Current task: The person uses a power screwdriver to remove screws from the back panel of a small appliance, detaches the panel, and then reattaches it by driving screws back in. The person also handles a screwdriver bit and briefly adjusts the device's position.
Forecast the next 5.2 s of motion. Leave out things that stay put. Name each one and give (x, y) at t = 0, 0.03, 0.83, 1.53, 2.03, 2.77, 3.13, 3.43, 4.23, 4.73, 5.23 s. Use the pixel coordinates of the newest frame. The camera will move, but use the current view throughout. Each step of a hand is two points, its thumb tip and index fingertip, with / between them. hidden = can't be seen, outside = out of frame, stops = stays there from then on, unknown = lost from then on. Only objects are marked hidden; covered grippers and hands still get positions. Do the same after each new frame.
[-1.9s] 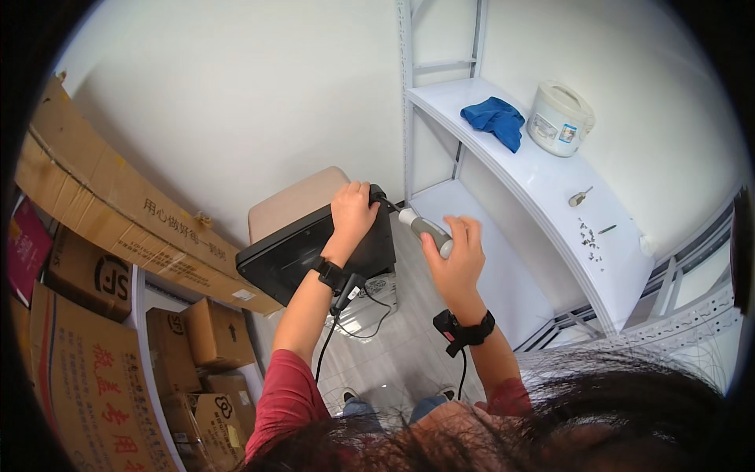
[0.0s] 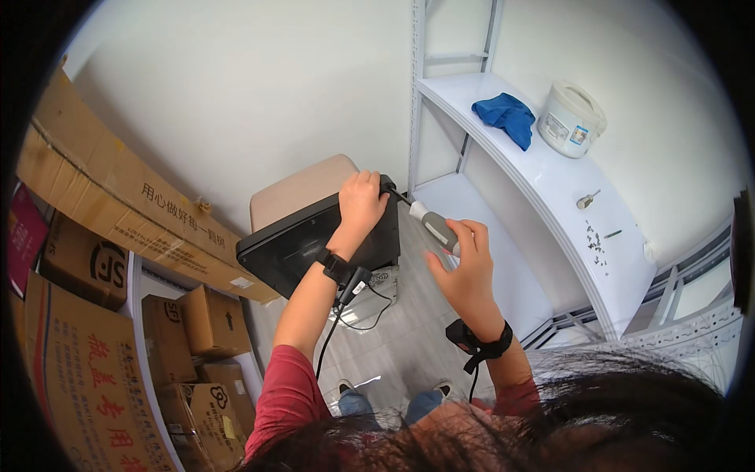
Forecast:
grey and white screwdriver: (431, 221) (431, 220) (435, 221) (432, 239) (432, 242) (435, 238) (430, 221) (410, 217) (432, 229) stops
right hand: (427, 244)/(448, 221) (430, 244)/(450, 220) (437, 239)/(455, 226) (437, 263)/(454, 249) (434, 266)/(450, 249) (440, 264)/(454, 243) (435, 244)/(446, 222) (408, 236)/(425, 221) (434, 247)/(450, 233) (440, 245)/(457, 235) (444, 237)/(462, 242)

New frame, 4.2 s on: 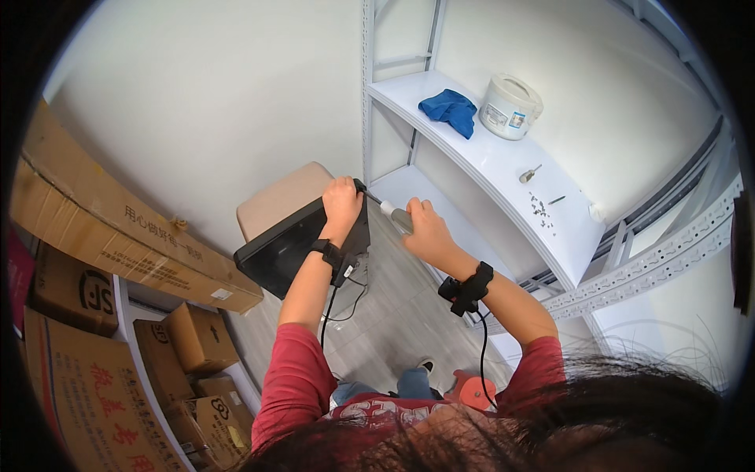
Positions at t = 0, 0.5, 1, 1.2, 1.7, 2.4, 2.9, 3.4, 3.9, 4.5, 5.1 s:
grey and white screwdriver: (395, 214) (398, 211) (399, 212) (397, 214) (402, 215) (401, 214) (400, 216) (399, 221) (406, 217) (402, 233) (335, 266)
left hand: (358, 193)/(349, 187) (359, 193)/(349, 186) (358, 193)/(350, 187) (360, 194)/(351, 188) (361, 194)/(352, 188) (361, 195)/(353, 189) (362, 195)/(354, 188) (362, 195)/(354, 188) (360, 194)/(353, 186) (351, 201)/(348, 180) (261, 264)/(235, 251)
right hand: (399, 228)/(410, 215) (403, 225)/(416, 216) (406, 219)/(420, 221) (409, 214)/(421, 225) (407, 231)/(424, 223) (405, 223)/(424, 225) (407, 220)/(425, 227) (403, 233)/(424, 226) (409, 236)/(427, 221) (409, 251)/(423, 233) (349, 283)/(356, 262)

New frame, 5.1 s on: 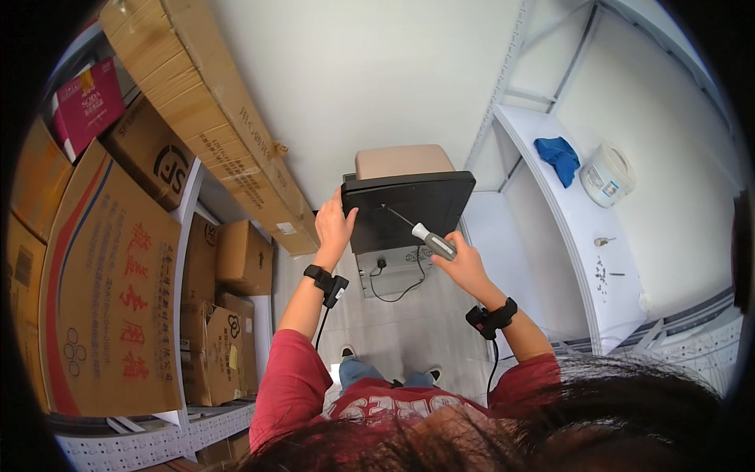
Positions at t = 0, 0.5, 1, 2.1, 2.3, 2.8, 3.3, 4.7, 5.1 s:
grey and white screwdriver: (428, 237) (416, 218) (414, 218) (356, 183) (357, 182) (357, 185) (359, 184) (404, 208) (418, 218)
black plastic back panel: (403, 215) (403, 215) (403, 215) (403, 215) (403, 215) (399, 213) (401, 212) (393, 224) (393, 227)
left hand: (356, 209)/(340, 186) (359, 201)/(340, 189) (357, 204)/(341, 189) (350, 203)/(344, 190) (351, 204)/(345, 191) (354, 203)/(345, 189) (366, 212)/(341, 193) (365, 215)/(345, 220) (367, 225)/(347, 232)
right hand: (433, 256)/(446, 242) (421, 240)/(428, 222) (419, 240)/(427, 221) (365, 199)/(369, 181) (366, 198)/(370, 181) (367, 196)/(371, 181) (369, 195)/(371, 180) (406, 220)/(412, 207) (420, 229)/(428, 216)

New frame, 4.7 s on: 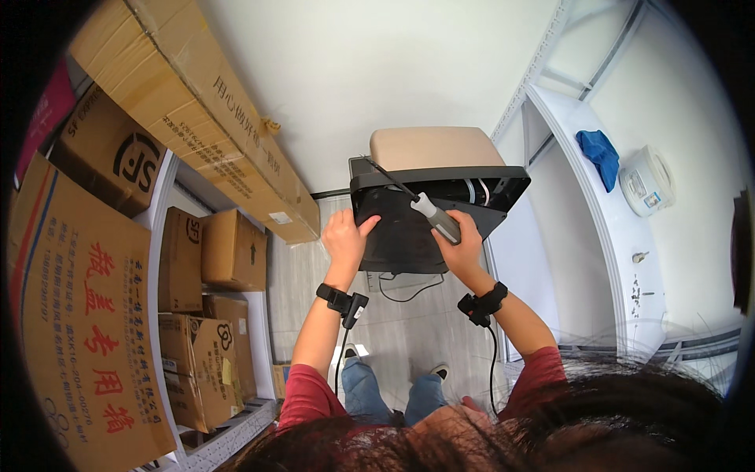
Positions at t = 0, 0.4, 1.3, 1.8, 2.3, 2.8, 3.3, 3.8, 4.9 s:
grey and white screwdriver: (433, 214) (452, 227) (540, 246) (552, 290) (550, 301) (542, 298) (551, 290) (531, 282) (512, 240)
black plastic back panel: (419, 236) (419, 241) (518, 295) (548, 336) (532, 333) (531, 333) (536, 328) (535, 332) (448, 307)
left hand: (377, 216)/(351, 224) (381, 231)/(353, 240) (484, 267)/(448, 269) (493, 235)/(479, 227) (506, 240)/(485, 241) (487, 235)/(465, 238) (445, 222)/(430, 224) (487, 275)/(489, 258) (424, 291)/(382, 286)
right hand: (434, 229)/(446, 213) (453, 242)/(465, 225) (538, 263)/(558, 247) (560, 305)/(567, 292) (556, 314)/(564, 302) (551, 313)/(558, 300) (555, 305)/(566, 292) (540, 297)/(548, 281) (509, 263)/(520, 249)

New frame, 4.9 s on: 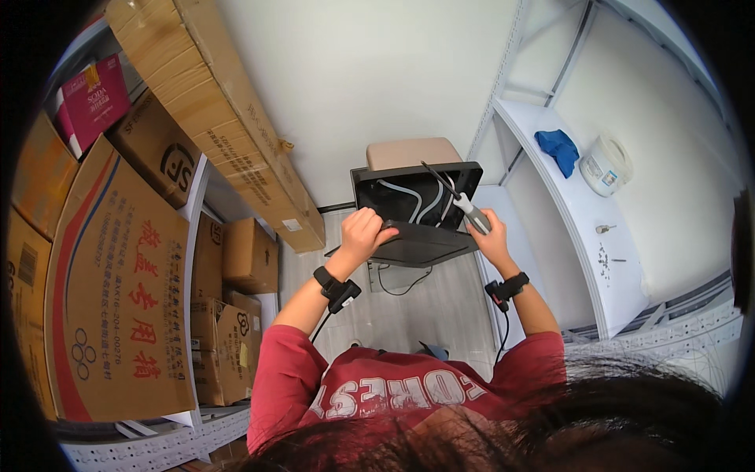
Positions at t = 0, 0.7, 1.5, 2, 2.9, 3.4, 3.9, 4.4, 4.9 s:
grey and white screwdriver: (468, 209) (458, 202) (450, 208) (439, 179) (431, 190) (429, 181) (436, 185) (440, 190) (439, 198)
black plastic back panel: (420, 244) (427, 230) (428, 223) (422, 201) (419, 213) (418, 207) stops
left hand: (402, 232)/(374, 229) (385, 222)/(374, 217) (370, 219)/(367, 213) (359, 193)/(355, 188) (361, 203)/(357, 199) (373, 202)/(341, 182) (376, 198)/(355, 190) (376, 201)/(345, 183) (377, 205)/(346, 187)
right hand: (469, 226)/(476, 215) (468, 212)/(469, 201) (466, 209)/(465, 199) (459, 185)/(455, 173) (450, 192)/(447, 183) (448, 185)/(444, 174) (449, 184)/(447, 175) (450, 184)/(446, 176) (451, 190)/(447, 182)

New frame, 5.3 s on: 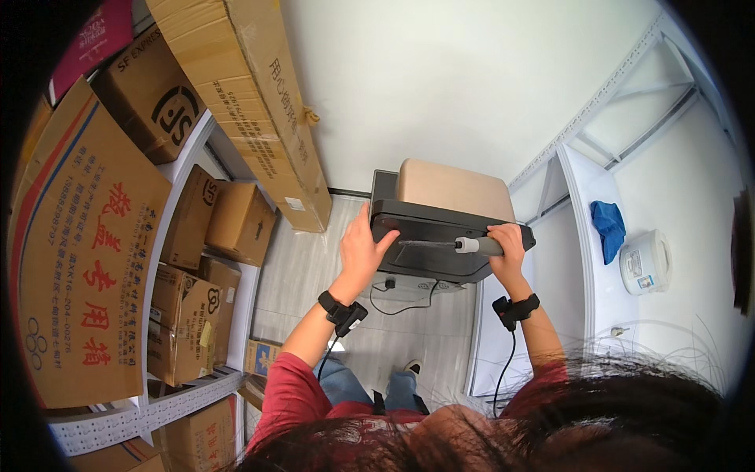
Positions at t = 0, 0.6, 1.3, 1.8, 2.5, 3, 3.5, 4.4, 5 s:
grey and white screwdriver: (474, 245) (476, 266) (473, 250) (472, 247) (474, 251) (466, 250) (465, 254) (483, 260) (482, 271)
black plastic back panel: (438, 251) (440, 259) (436, 256) (438, 254) (435, 253) (440, 251) (446, 256) (450, 261) (452, 266)
left hand: (395, 231)/(364, 205) (391, 248)/(372, 242) (385, 237)/(367, 237) (400, 232)/(374, 208) (399, 229)/(375, 212) (396, 224)/(376, 201) (415, 232)/(415, 201) (413, 237)/(411, 205) (412, 240)/(417, 225)
right hand: (490, 244)/(490, 234) (493, 258)/(492, 250) (492, 249)/(491, 238) (492, 247)/(490, 235) (491, 243)/(491, 236) (489, 243)/(489, 236) (489, 248)/(489, 241) (507, 258)/(508, 248) (508, 269)/(506, 257)

